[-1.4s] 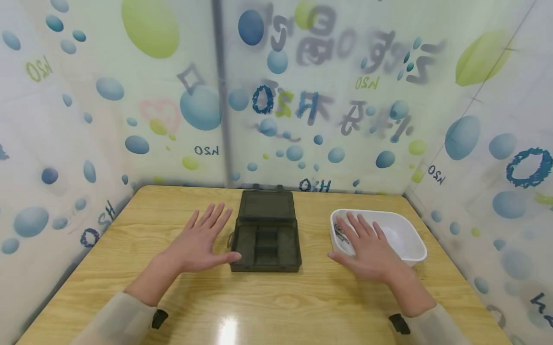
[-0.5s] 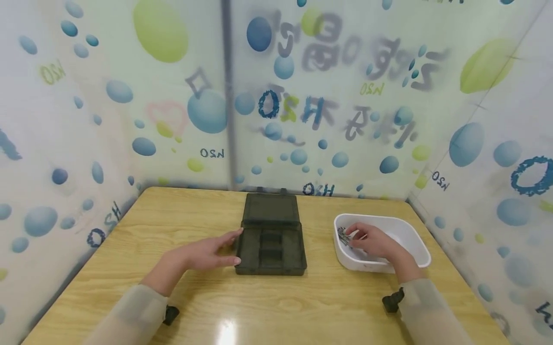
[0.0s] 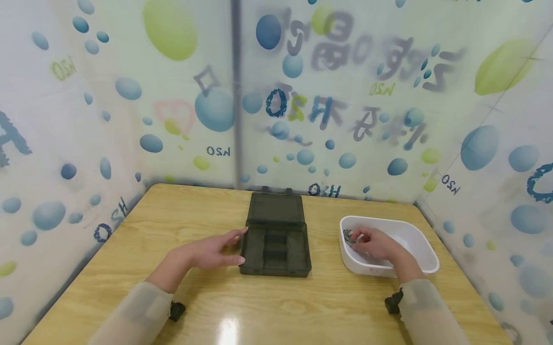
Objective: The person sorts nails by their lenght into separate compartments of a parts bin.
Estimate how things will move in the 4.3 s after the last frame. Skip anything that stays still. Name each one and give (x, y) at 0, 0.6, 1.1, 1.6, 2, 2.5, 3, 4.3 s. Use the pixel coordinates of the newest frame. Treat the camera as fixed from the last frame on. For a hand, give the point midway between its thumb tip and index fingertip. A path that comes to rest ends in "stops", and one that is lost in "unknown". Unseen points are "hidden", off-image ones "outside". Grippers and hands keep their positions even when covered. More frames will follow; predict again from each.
thin metal nail: hidden hidden (358, 235) (336, 218) (311, 220) (285, 226) (265, 234) (253, 254)
right hand: (347, 245) (349, 246) (355, 238) (332, 225) (306, 224) (280, 229) (260, 235) (259, 239)

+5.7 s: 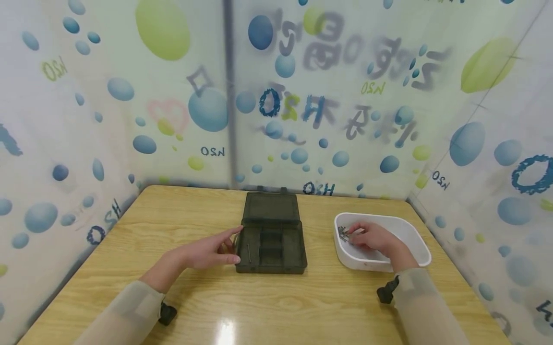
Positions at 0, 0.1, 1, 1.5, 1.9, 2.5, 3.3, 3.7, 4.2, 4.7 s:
thin metal nail: hidden hidden (349, 237) (351, 238) (354, 228) (332, 222) (286, 228) (268, 232) (260, 240) (259, 242)
right hand: (344, 238) (344, 239) (345, 244) (353, 244) (353, 237) (326, 222) (280, 230) (262, 236) (253, 241) (252, 242)

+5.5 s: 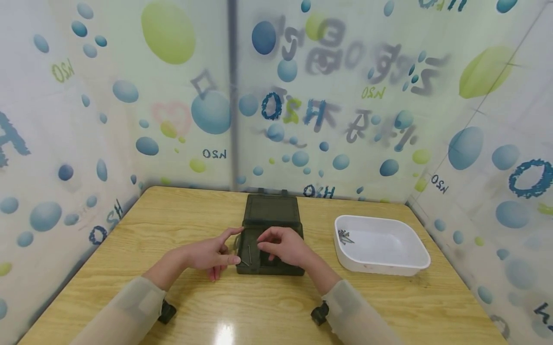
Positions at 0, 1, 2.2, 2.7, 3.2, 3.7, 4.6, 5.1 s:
thin metal nail: hidden hidden hidden (346, 236) (346, 232) (349, 225) (317, 217) (288, 226)
right hand: (254, 244) (341, 227) (345, 242) (345, 241) (347, 236) (349, 229) (313, 224) (284, 232)

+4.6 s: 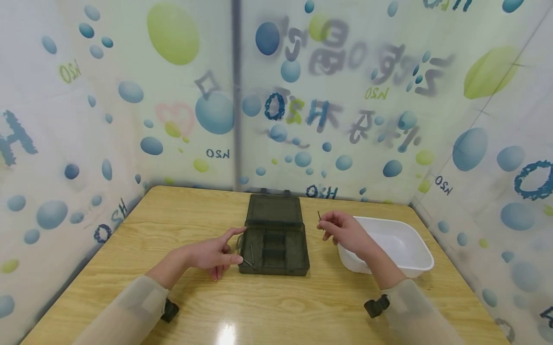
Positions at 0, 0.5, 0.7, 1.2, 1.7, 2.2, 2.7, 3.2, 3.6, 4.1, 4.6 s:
thin metal nail: (320, 218) (290, 226) (283, 231) (268, 239) (263, 238) (262, 242) (258, 257) stops
right hand: (315, 224) (287, 232) (278, 236) (263, 241) (258, 243) (256, 244) (277, 236) (333, 220) (348, 231) (343, 243) (342, 243)

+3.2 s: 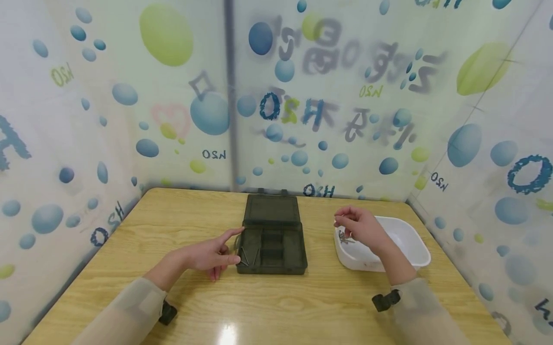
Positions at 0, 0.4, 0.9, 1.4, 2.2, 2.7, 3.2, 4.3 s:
thin metal nail: hidden hidden hidden hidden (347, 237) (346, 223) (329, 222) (280, 234)
right hand: (330, 218) (345, 229) (341, 241) (340, 241) (342, 241) (344, 228) (325, 225) (276, 237)

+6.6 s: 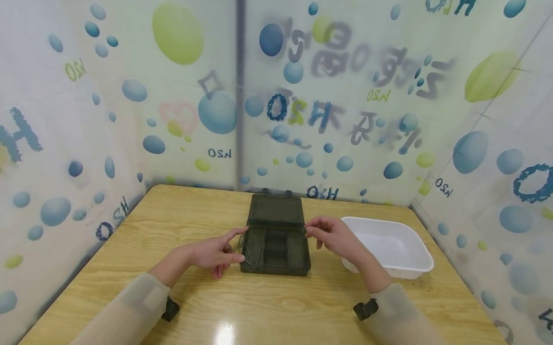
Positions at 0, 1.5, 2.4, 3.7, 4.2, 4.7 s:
thin metal nail: hidden hidden (348, 239) (349, 237) (352, 234) (349, 227)
right hand: (302, 230) (341, 239) (345, 242) (349, 241) (351, 230) (348, 222)

